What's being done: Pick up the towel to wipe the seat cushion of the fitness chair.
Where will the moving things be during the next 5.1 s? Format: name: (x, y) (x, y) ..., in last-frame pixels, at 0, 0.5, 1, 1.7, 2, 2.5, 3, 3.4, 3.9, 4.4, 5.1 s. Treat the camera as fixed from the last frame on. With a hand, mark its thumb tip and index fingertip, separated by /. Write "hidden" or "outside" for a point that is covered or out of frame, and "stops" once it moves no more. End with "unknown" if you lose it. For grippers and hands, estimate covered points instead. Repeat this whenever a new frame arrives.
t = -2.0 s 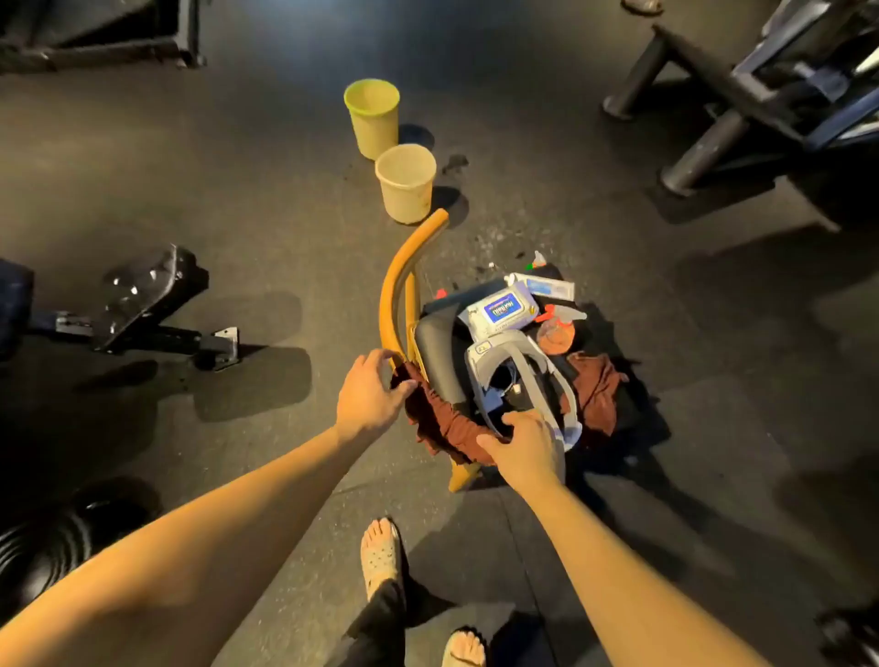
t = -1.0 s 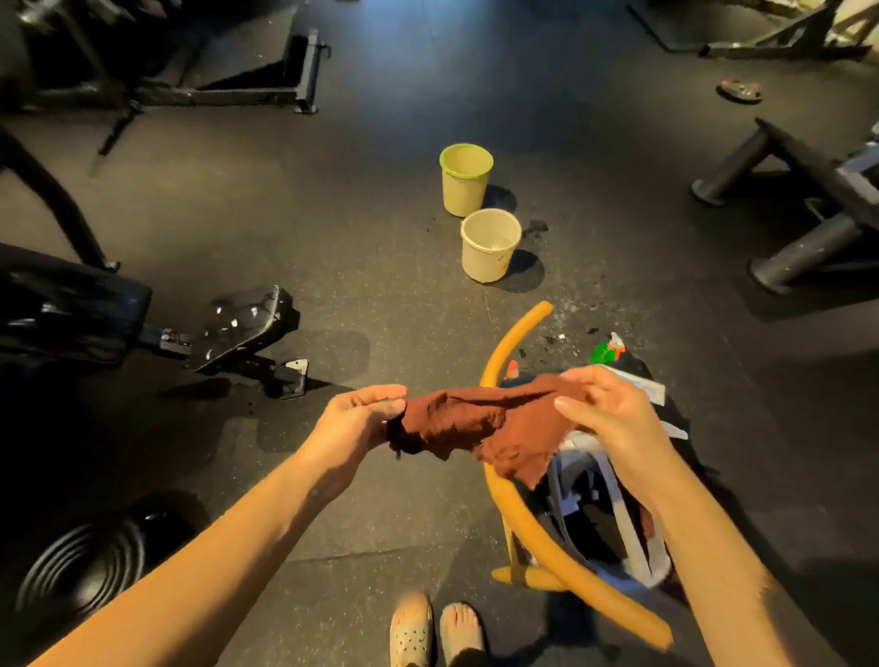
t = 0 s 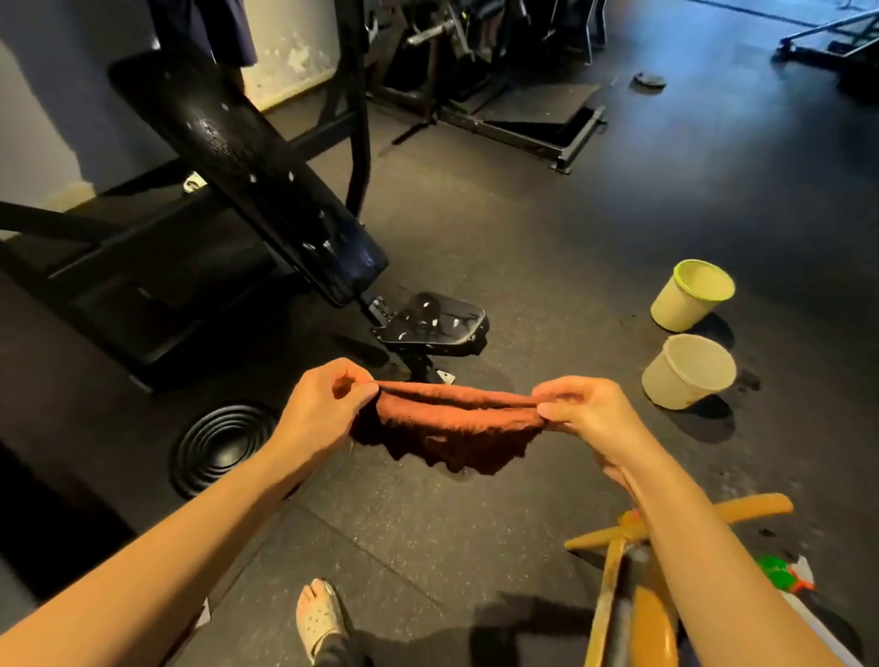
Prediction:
reddish-brown towel: (453, 424) (369, 356) (359, 260) (383, 233) (383, 232) (391, 208) (412, 248) (410, 251) (400, 270) (391, 295) (381, 311)
left hand: (373, 381)/(375, 390) (297, 286)/(295, 309) (302, 240)/(301, 254) (338, 197)/(338, 213) (329, 219)/(332, 222) (343, 174)/(344, 196) (363, 229)/(349, 228) (395, 251)/(387, 247) (385, 263)/(391, 260) (387, 285)/(377, 280) (381, 309)/(387, 308)
right hand: (541, 411)/(532, 394) (454, 312)/(445, 318) (429, 262)/(421, 256) (444, 232)/(446, 227) (445, 228)/(452, 221) (452, 216)/(451, 208) (459, 244)/(463, 241) (424, 260)/(416, 258) (408, 282)/(409, 273) (399, 288)/(401, 290) (388, 316)/(391, 312)

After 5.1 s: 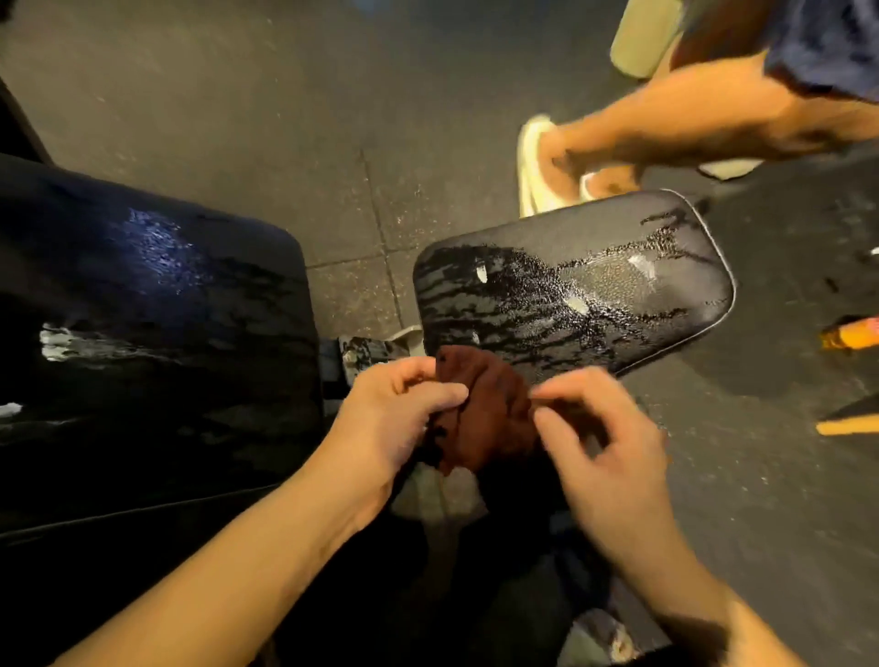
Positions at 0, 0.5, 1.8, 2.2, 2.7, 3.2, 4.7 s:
reddish-brown towel: (483, 408) (508, 378) (583, 333) (683, 214) (541, 317) (562, 304) (551, 353)
left hand: (477, 403)/(475, 382) (473, 368)/(499, 336) (557, 365)/(556, 350) (553, 375)/(509, 327) (530, 443)/(459, 317) (527, 437)/(452, 300) (529, 443)/(457, 314)
right hand: (532, 413)/(523, 393) (534, 384)/(527, 351) (570, 327)/(581, 295) (692, 197)/(684, 194) (560, 334)/(544, 313) (582, 321)/(564, 311) (567, 372)/(549, 350)

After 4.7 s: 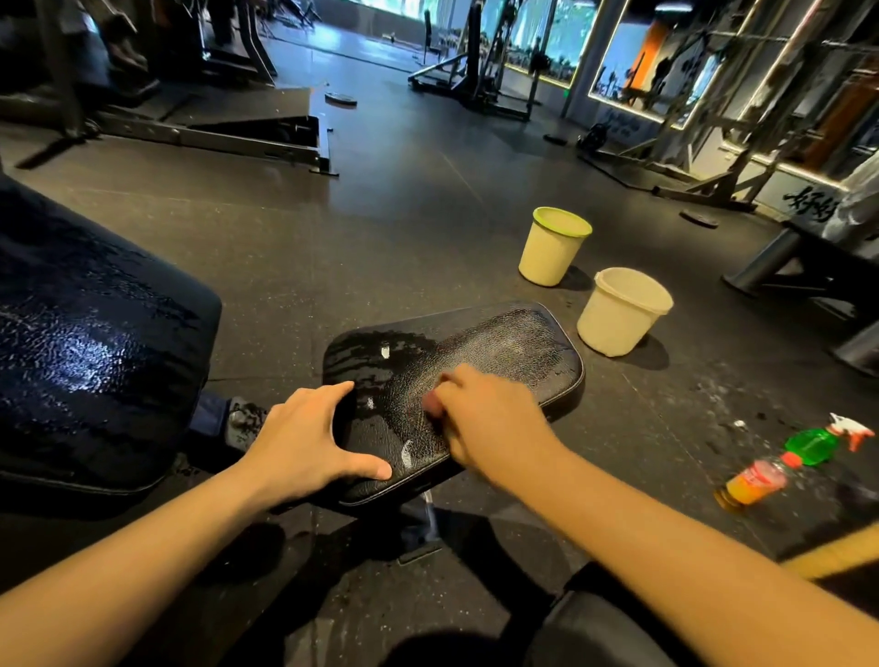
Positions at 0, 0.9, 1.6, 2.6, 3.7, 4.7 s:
reddish-brown towel: (434, 402) (367, 438) (404, 324) (344, 372) (358, 379) (430, 339)
left hand: (400, 479)/(356, 376) (366, 499)/(332, 393) (367, 500)/(330, 387) (367, 499)/(329, 397) stops
right hand: (447, 419)/(433, 401) (373, 455)/(358, 442) (410, 334)/(410, 326) (361, 374)/(357, 368) (364, 380)/(352, 382) (431, 338)/(431, 340)

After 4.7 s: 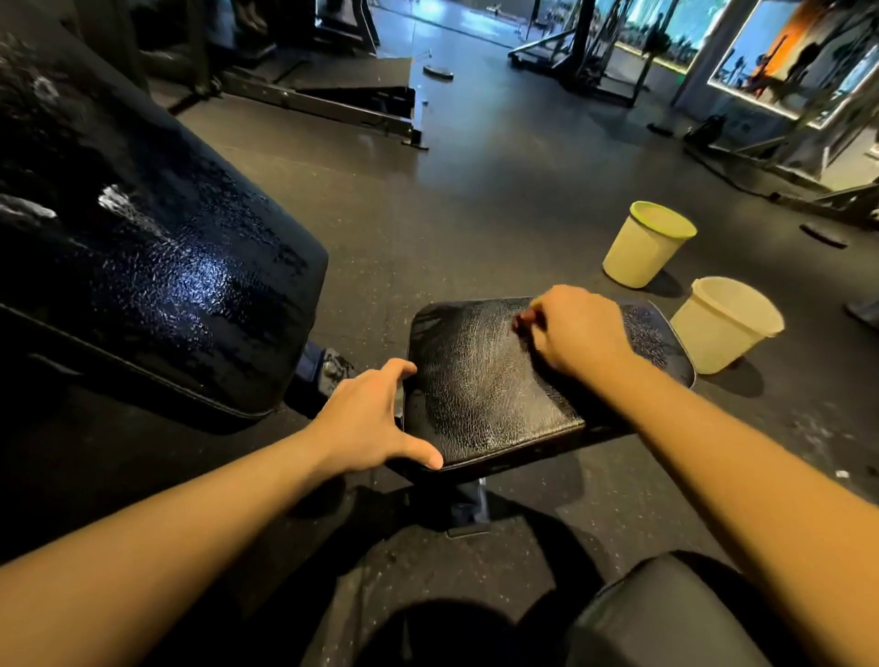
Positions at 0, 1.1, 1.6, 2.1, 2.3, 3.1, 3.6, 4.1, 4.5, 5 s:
reddish-brown towel: (526, 320) (574, 339) (612, 316) (497, 355) (654, 293) (454, 391) (456, 379) (428, 292) (430, 364) (450, 335)
left hand: (446, 469)/(418, 363) (494, 442)/(455, 345) (486, 449)/(464, 340) (487, 447)/(460, 344) (489, 447)/(458, 348) (474, 446)/(451, 346) (448, 460)/(425, 359) (440, 471)/(403, 379) (436, 471)/(375, 424) (436, 468)/(377, 413)
right hand: (529, 320)/(526, 323) (583, 348)/(567, 346) (618, 323)/(602, 319) (502, 364)/(487, 356) (668, 301)/(661, 306) (457, 410)/(455, 387) (464, 390)/(460, 372) (438, 302)/(437, 293) (442, 363)/(427, 361) (460, 334)/(448, 338)

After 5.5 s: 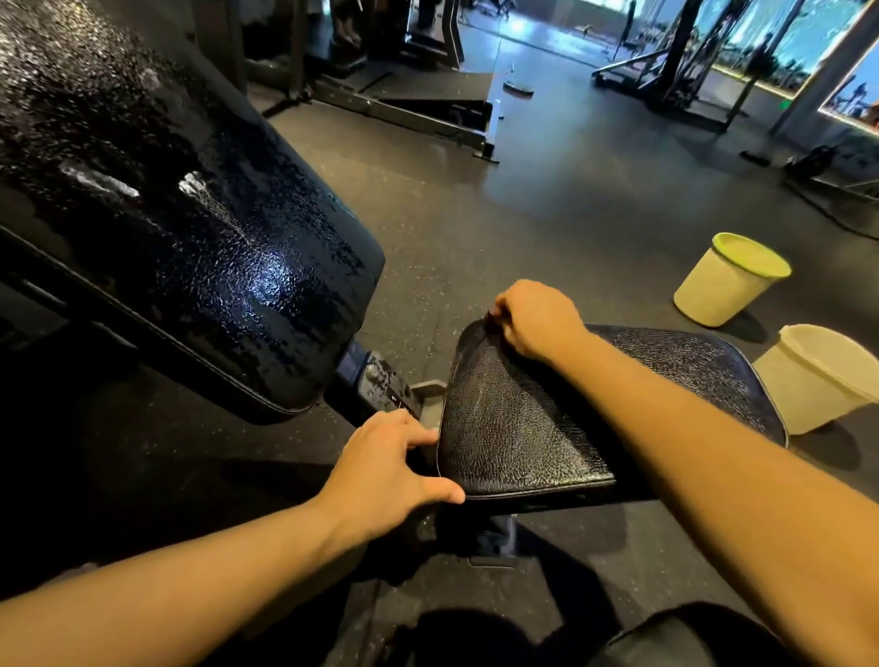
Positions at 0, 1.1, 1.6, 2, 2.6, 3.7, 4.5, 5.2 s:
reddish-brown towel: (493, 316) (495, 336) (475, 344) (477, 325) (458, 440) (641, 371) (556, 451) (685, 515)
left hand: (470, 492)/(442, 425) (472, 490)/(439, 444) (472, 492)/(444, 428) (471, 492)/(438, 460) (468, 494)/(442, 465) (506, 497)/(485, 394) (492, 477)/(494, 395) (521, 480)/(514, 413)
right hand: (501, 316)/(496, 320) (495, 324)/(507, 305) (489, 352)/(473, 341) (493, 321)/(480, 312) (479, 457)/(452, 450) (670, 380)/(649, 362) (569, 469)/(577, 428) (715, 497)/(752, 506)

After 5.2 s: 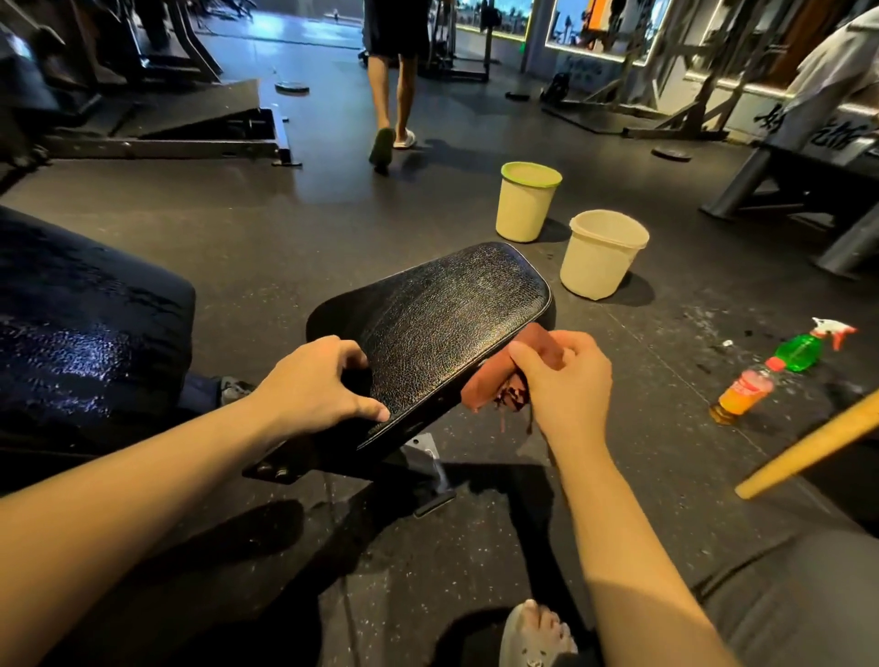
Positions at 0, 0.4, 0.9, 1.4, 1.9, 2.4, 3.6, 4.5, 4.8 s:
reddish-brown towel: (505, 371) (422, 445) (492, 373) (399, 462) (405, 461) (386, 471) (452, 435) (570, 336) (523, 349)
right hand: (516, 348)/(539, 342) (430, 409)/(440, 412) (514, 343)/(523, 346) (393, 440)/(398, 434) (426, 419)/(438, 426) (415, 423)/(422, 436) (473, 389)/(474, 402) (603, 318)/(617, 321) (524, 353)/(535, 355)

